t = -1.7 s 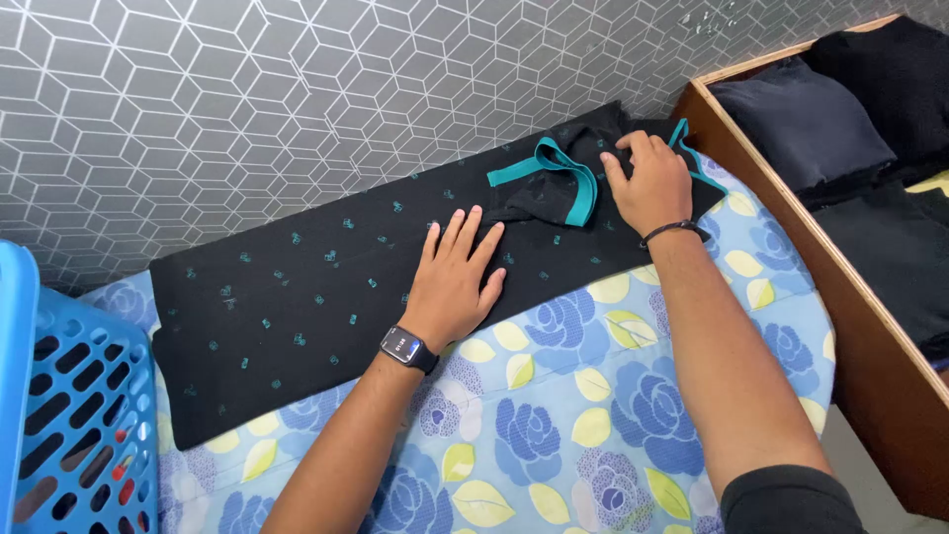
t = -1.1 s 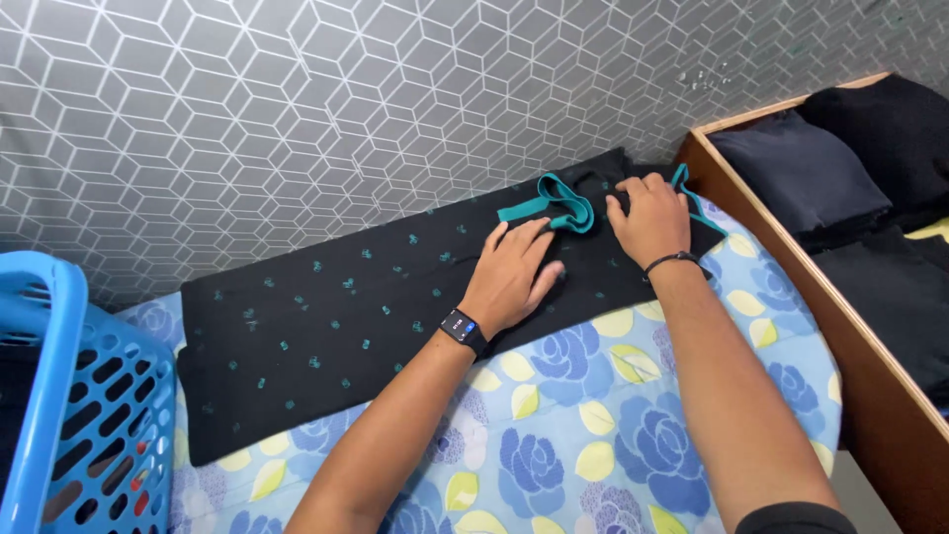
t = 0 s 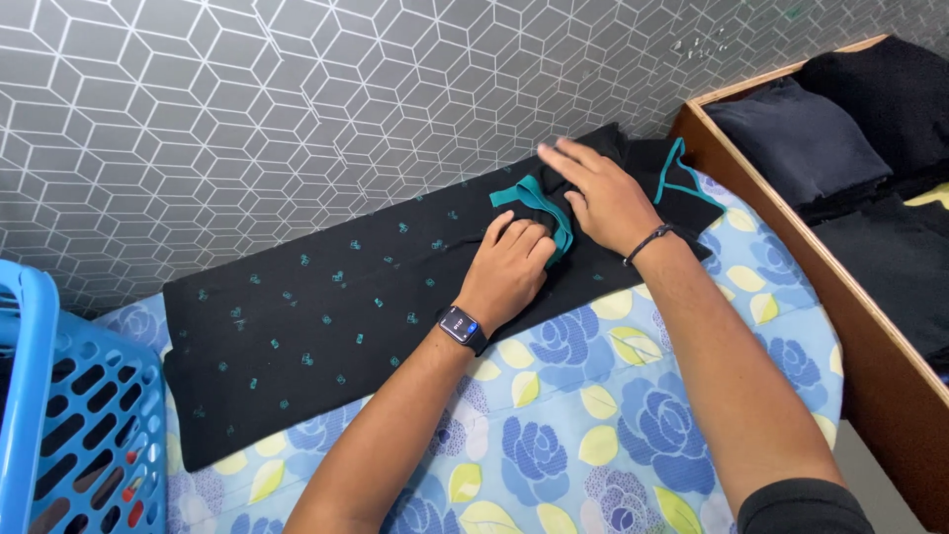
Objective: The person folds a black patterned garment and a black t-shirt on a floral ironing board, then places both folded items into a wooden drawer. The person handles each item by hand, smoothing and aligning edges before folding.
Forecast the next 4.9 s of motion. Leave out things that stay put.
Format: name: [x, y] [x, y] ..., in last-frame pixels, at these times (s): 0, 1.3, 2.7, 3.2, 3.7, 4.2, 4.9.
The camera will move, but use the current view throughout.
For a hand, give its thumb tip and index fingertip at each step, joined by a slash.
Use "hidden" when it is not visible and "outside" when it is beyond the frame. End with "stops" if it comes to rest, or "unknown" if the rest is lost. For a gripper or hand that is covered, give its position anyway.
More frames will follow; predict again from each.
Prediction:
black patterned garment with teal trim: [430, 289] [431, 293] [432, 292] [430, 290] [449, 279] [454, 267] [450, 271]
left hand: [540, 255]/[546, 250] [548, 265]/[551, 261] [572, 256]/[561, 236] [561, 274]/[551, 222] [509, 308]/[482, 246] [265, 301]/[248, 272] [225, 318]/[188, 303]
right hand: [568, 196]/[539, 148] [621, 199]/[623, 152] [620, 192]/[638, 145] [557, 185]/[572, 154] [531, 216]/[538, 178] [529, 213]/[533, 176] [542, 209]/[544, 183]

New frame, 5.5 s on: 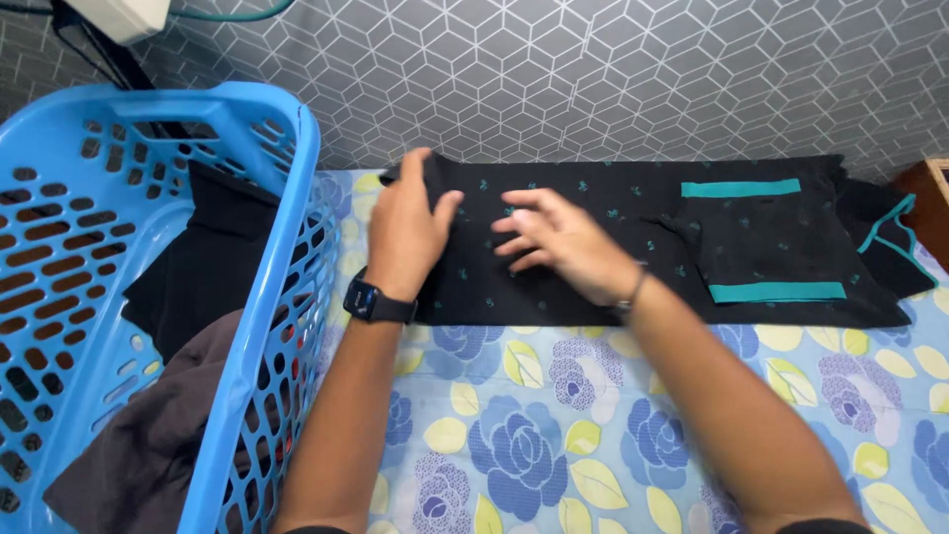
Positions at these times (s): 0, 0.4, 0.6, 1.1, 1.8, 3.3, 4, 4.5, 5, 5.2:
black patterned garment with teal trim: [638, 240] [671, 247] [672, 250] [698, 241] [728, 252] [610, 272] [604, 269] [617, 263] [621, 266] [614, 258]
left hand: [456, 194]/[425, 153] [495, 218]/[491, 172] [500, 227]/[502, 174] [496, 199]/[509, 148] [581, 257]/[583, 238] [480, 249]/[458, 273] [488, 169]/[472, 178] [607, 279]/[616, 222] [609, 300]/[615, 257] [607, 309]/[614, 263]
right hand: [519, 218]/[507, 201] [505, 214]/[521, 197] [495, 214]/[506, 202] [595, 180]/[605, 148] [849, 212]/[864, 210] [705, 246]/[721, 202] [722, 231]/[717, 217] [622, 289]/[627, 238] [645, 269]/[685, 204] [616, 284]/[629, 234]

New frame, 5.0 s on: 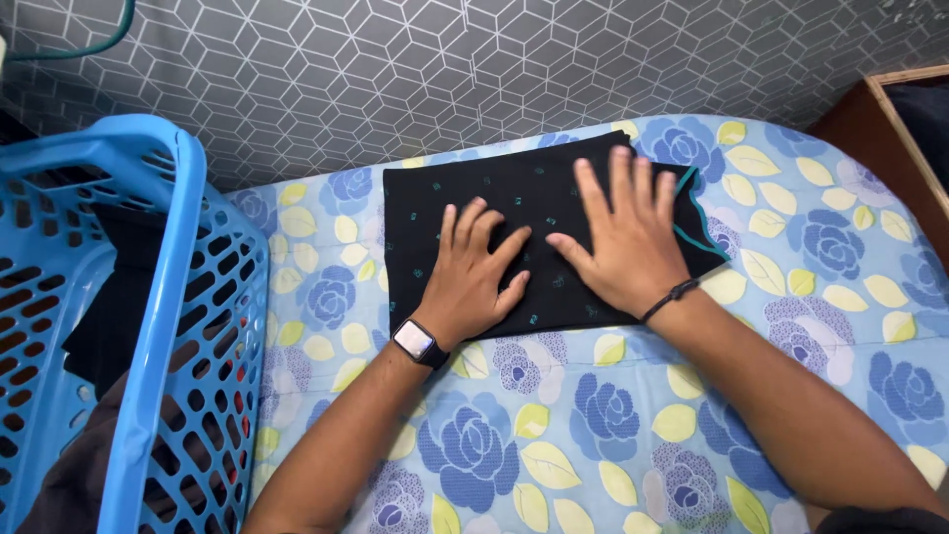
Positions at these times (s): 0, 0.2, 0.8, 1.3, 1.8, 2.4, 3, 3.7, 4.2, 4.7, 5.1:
black patterned garment with teal trim: [531, 237] [525, 230] [524, 240] [511, 241] [516, 236] [548, 243] [600, 227] [592, 227] [597, 233] [593, 230] [554, 213]
left hand: [526, 274]/[526, 228] [525, 283]/[526, 234] [442, 246]/[406, 198] [426, 242]/[376, 245] [421, 216]/[421, 219] [483, 188]/[477, 182] [603, 173]/[594, 178] [569, 234]/[570, 181] [569, 246]/[554, 181] [557, 248]/[510, 247] [468, 173]/[463, 149]
right hand: [551, 237]/[583, 160] [530, 257]/[537, 201] [541, 270]/[550, 205] [537, 155]/[513, 164] [545, 163]/[523, 171] [556, 146]/[531, 169] [626, 103]/[591, 176] [603, 157]/[616, 130] [622, 168]/[638, 127] [618, 171]/[633, 165] [655, 179]/[671, 188]

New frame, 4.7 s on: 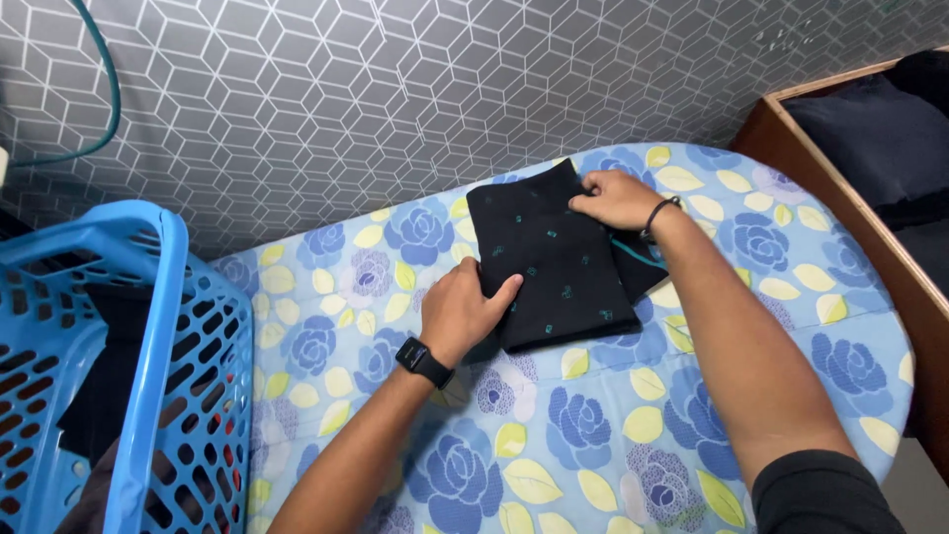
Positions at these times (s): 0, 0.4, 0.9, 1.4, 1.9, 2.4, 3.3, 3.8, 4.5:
black patterned garment with teal trim: [552, 260] [515, 249] [517, 248] [526, 256] [502, 248] [513, 236] [503, 239] stops
left hand: [518, 280]/[479, 284] [434, 222]/[427, 202] [469, 246]/[439, 205] [447, 233]/[432, 237] [434, 192]/[423, 179] [482, 305]/[469, 257] [465, 264]/[462, 253] [544, 360]/[545, 299] [527, 298]/[528, 300]
right hand: [567, 205]/[582, 198] [597, 209]/[615, 214] [562, 211]/[577, 203] [578, 197]/[596, 171] [498, 262]/[498, 244] [515, 288]/[498, 262] [538, 279]/[505, 236] [529, 239]/[508, 207] [522, 246]/[507, 216]

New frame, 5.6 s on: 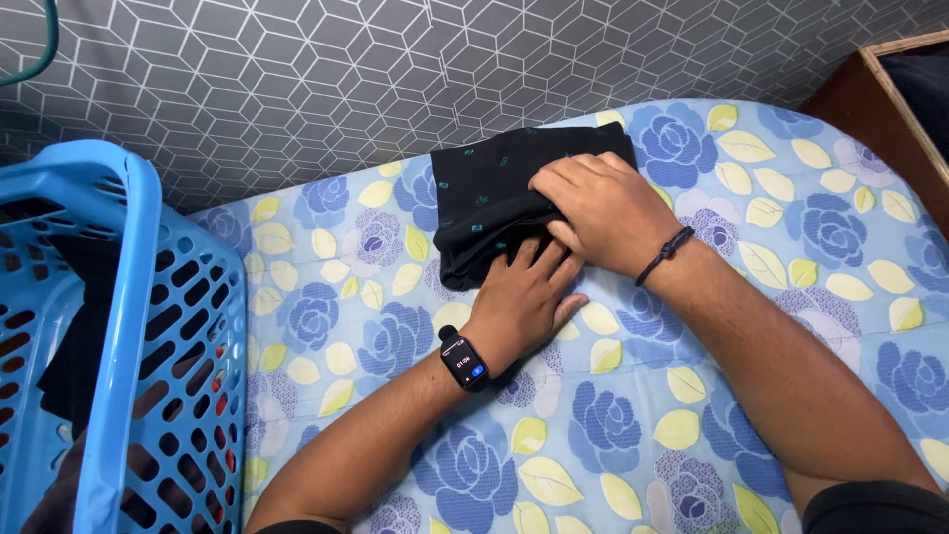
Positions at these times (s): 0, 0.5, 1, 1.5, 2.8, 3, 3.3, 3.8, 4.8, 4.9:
black patterned garment with teal trim: [531, 205] [532, 198] [539, 195] [538, 194] outside outside outside outside outside outside
left hand: [579, 297]/[581, 251] [518, 273]/[511, 261] [503, 264]/[506, 268] [510, 246]/[516, 230] [919, 250]/[901, 217] [895, 287]/[882, 263] [843, 293]/[845, 268] [851, 292]/[850, 267] [856, 297]/[859, 270] [856, 297]/[862, 272]
right hand: [551, 222]/[539, 183] [559, 253]/[520, 196] [540, 255]/[520, 216] [533, 259]/[518, 226] outside outside outside outside outside outside

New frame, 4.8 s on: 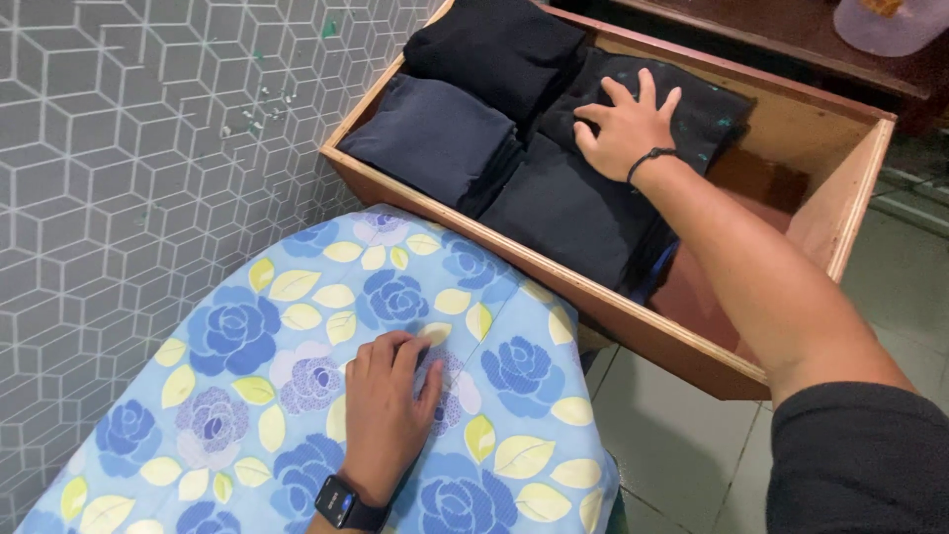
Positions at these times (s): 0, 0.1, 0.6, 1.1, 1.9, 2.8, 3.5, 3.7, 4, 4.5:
black patterned garment with teal trim: [652, 116] [653, 117] [673, 146] [673, 146] hidden hidden hidden hidden hidden hidden
left hand: [438, 366]/[426, 343] [438, 366]/[428, 344] [355, 496]/[349, 435] outside outside unknown
right hand: [575, 126]/[574, 115] [574, 125]/[573, 115] [540, 129]/[545, 82] outside outside outside outside outside outside [115, 343]/[128, 353]

